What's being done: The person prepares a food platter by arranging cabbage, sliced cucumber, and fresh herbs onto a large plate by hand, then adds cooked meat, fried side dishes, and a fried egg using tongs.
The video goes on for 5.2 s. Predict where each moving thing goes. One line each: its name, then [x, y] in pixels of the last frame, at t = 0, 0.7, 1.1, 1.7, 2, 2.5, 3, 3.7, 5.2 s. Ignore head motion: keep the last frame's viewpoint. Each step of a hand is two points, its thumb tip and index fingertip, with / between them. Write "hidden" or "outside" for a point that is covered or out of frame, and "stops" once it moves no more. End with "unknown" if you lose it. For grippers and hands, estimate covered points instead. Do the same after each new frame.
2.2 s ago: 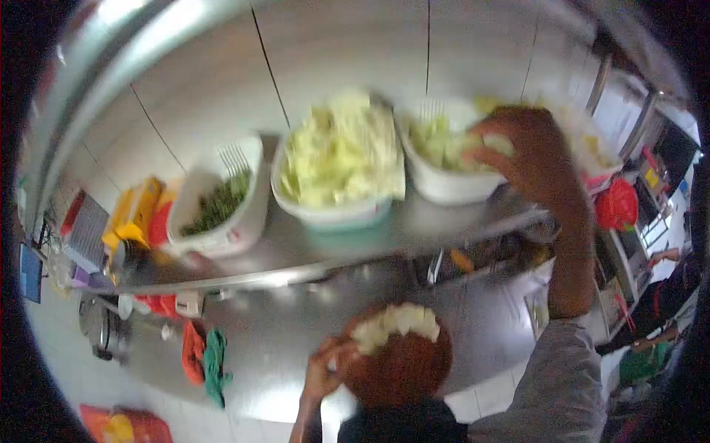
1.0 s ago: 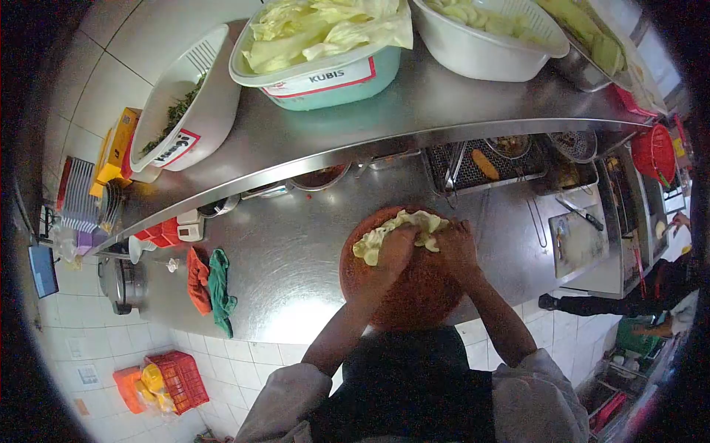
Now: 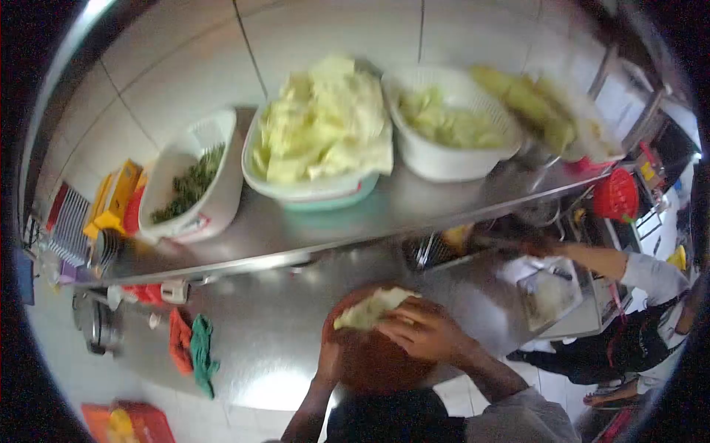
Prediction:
cucumber slices: hidden hidden hidden hidden hidden hidden [403, 89] [419, 320] [387, 310]
left hand: [361, 334]/[359, 321] [359, 363]/[364, 350] [347, 360]/[356, 348] [348, 354]/[352, 348] [346, 358]/[352, 344] [334, 347]/[344, 337] [344, 353]/[349, 342] [320, 345]/[320, 336] [382, 322]/[383, 312]
right hand: [391, 333]/[382, 328] [425, 92]/[427, 88] [451, 134]/[436, 120] [452, 91]/[432, 85] [446, 121]/[430, 111] [437, 92]/[428, 87] [413, 93]/[401, 89] [437, 317]/[430, 303] [411, 320]/[411, 309]

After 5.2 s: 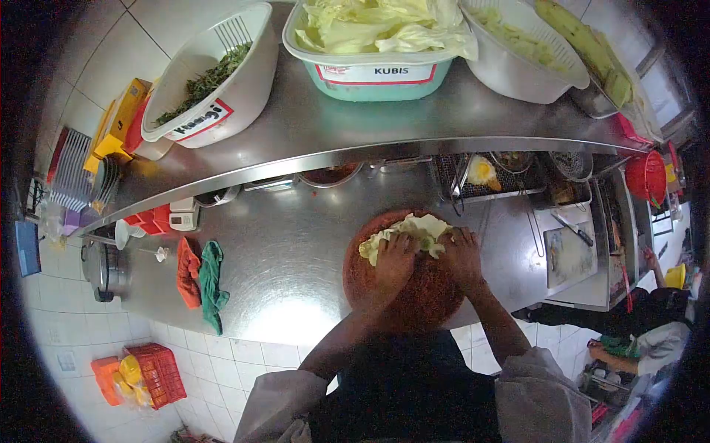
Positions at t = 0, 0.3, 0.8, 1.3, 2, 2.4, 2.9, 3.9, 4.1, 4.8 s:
white plastic basket of herbs: [211, 80] [211, 80] [211, 80] [232, 75] [245, 213] [299, 304] [304, 301] stops
left hand: [411, 252]/[413, 242] [303, 269]/[299, 263] [219, 290]/[221, 290] [208, 281]/[205, 276] [168, 326]/[186, 255] [271, 325]/[271, 309] [251, 335]/[245, 325] [302, 303]/[303, 295] [297, 307]/[302, 300] [269, 306]/[267, 302]
right hand: [440, 254]/[442, 242] [459, 255]/[463, 247] outside [201, 57]/[202, 58] [267, 332]/[250, 330] [329, 348]/[322, 344] [296, 335]/[291, 325] [330, 298]/[326, 288] stops

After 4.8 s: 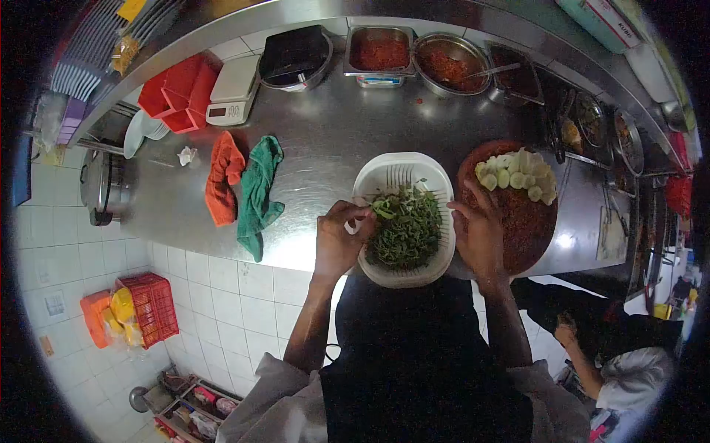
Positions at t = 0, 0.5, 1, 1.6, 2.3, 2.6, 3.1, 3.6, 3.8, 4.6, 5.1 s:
green herb sprig: [380, 208] [380, 217] [385, 211] [415, 206] hidden hidden hidden hidden hidden hidden hidden
green herb sprig: hidden [421, 195] [470, 196] [430, 202] [501, 182] [492, 176] hidden hidden hidden hidden hidden
green herb sprig: hidden hidden hidden hidden hidden hidden [414, 254] [459, 219] [495, 186] [484, 169] [482, 174]
left hand: [371, 219]/[368, 214] [368, 229]/[367, 220] [375, 219]/[373, 216] [425, 220]/[417, 203] [391, 220]/[387, 209] [385, 216]/[382, 207] [375, 216]/[374, 209] [377, 218]/[377, 211] [375, 217]/[375, 211] [365, 210]/[365, 204] [364, 211]/[366, 205]
right hand: [454, 217]/[451, 210] [434, 210]/[440, 204] [480, 199]/[485, 195] [441, 206]/[439, 205] [506, 201]/[510, 195] [498, 180]/[499, 176] [433, 272]/[430, 260] [473, 237]/[475, 229] [496, 194]/[500, 187] [490, 188]/[489, 181] [492, 179]/[494, 174]

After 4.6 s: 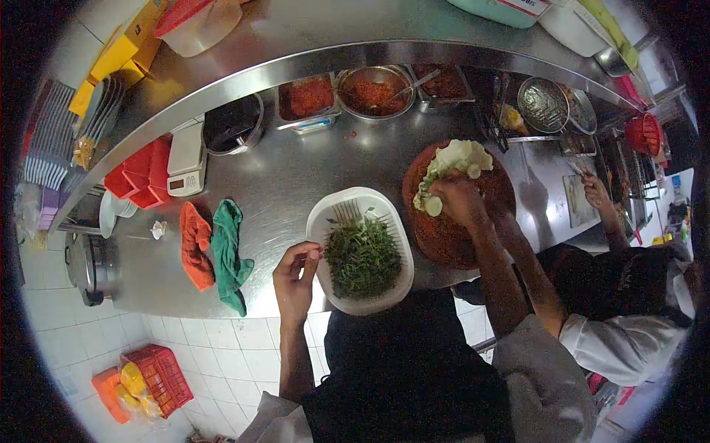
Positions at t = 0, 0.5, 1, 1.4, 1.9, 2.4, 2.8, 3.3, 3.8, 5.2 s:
green herb sprig: hidden hidden hidden [362, 223] [413, 217] [438, 186] [429, 188] stops
green herb sprig: hidden hidden hidden hidden hidden hidden hidden [344, 229] [368, 223] [440, 169]
left hand: [316, 254]/[316, 248] [315, 256]/[316, 249] [311, 252]/[309, 245] [297, 255]/[295, 248] [338, 237]/[341, 231] [330, 244]/[334, 236] [331, 243]/[334, 239] [331, 243]/[333, 231] [366, 240]/[356, 217] [357, 246]/[359, 237]
right hand: [437, 198]/[435, 192] [436, 190]/[437, 184] [411, 210]/[409, 200] [378, 225]/[379, 220] [431, 216]/[424, 213] [459, 190]/[456, 184] [432, 195]/[433, 189] [443, 199]/[443, 195] [387, 241]/[385, 231] [448, 180]/[445, 172]

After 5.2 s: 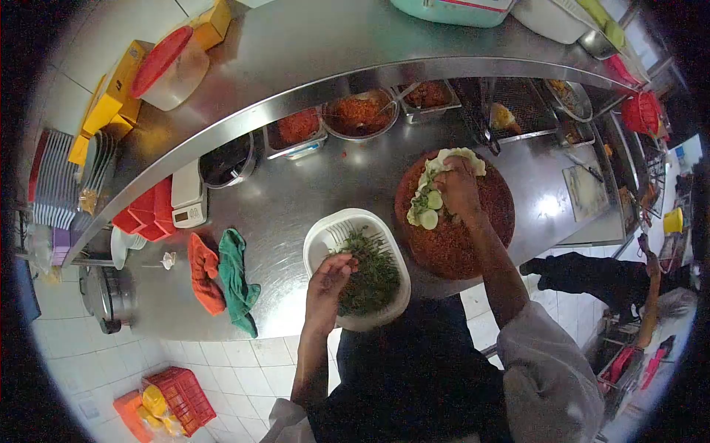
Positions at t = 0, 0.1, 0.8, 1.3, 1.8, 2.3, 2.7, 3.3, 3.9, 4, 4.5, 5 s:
green herb sprig: hidden hidden hidden [345, 253] [349, 249] [373, 248] [354, 249] hidden hidden hidden hidden hidden
green herb sprig: hidden hidden hidden hidden hidden hidden hidden [338, 255] [340, 257] [342, 259] [353, 246] [347, 257]
left hand: [349, 269]/[351, 259] [347, 270]/[350, 260] [332, 271]/[334, 259] [304, 282]/[307, 273] [329, 270]/[339, 257] [332, 267]/[337, 258] [319, 260]/[321, 248] [266, 281]/[267, 275] [339, 275]/[335, 253] [345, 277]/[337, 252] [343, 286]/[330, 253] [352, 270]/[342, 246]
right hand: [441, 190]/[437, 183] [441, 192]/[438, 183] [372, 253]/[375, 251] [357, 257]/[360, 254] [366, 255]/[359, 246] [407, 235]/[405, 227] [396, 234]/[391, 225] [347, 259]/[347, 256] [355, 270]/[354, 262] [358, 267]/[357, 258] [367, 261]/[368, 259] [359, 268]/[361, 259]

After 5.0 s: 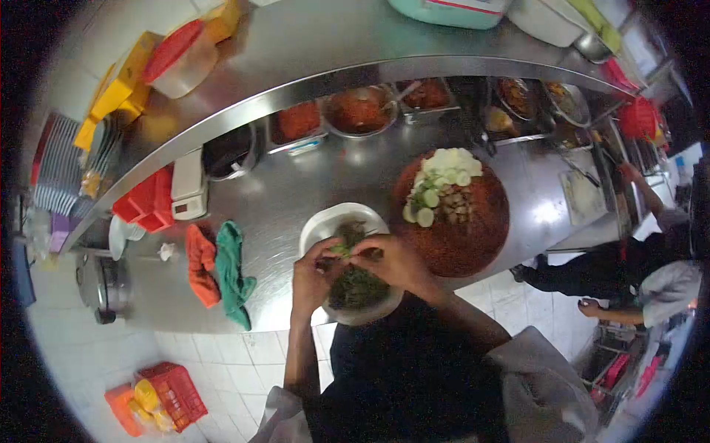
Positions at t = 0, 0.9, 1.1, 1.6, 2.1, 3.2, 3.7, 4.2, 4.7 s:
green herb sprig: [343, 250] [434, 167] stops
green herb sprig: hidden hidden hidden hidden hidden hidden [351, 255] [354, 257] [366, 250]
left hand: [347, 262]/[338, 238] [315, 262]/[310, 248] [313, 263]/[310, 249] [313, 261]/[309, 249] [275, 264]/[269, 254] [263, 276]/[259, 267] [275, 276]/[271, 267] [346, 271]/[343, 254] [318, 260]/[319, 253]
right hand: [353, 260]/[356, 252] [443, 169]/[445, 167] [443, 167]/[443, 165] [444, 175]/[443, 172] [414, 190]/[414, 187] [350, 251]/[343, 245] [358, 254]/[354, 242] [368, 253]/[366, 242] [392, 247]/[388, 239]

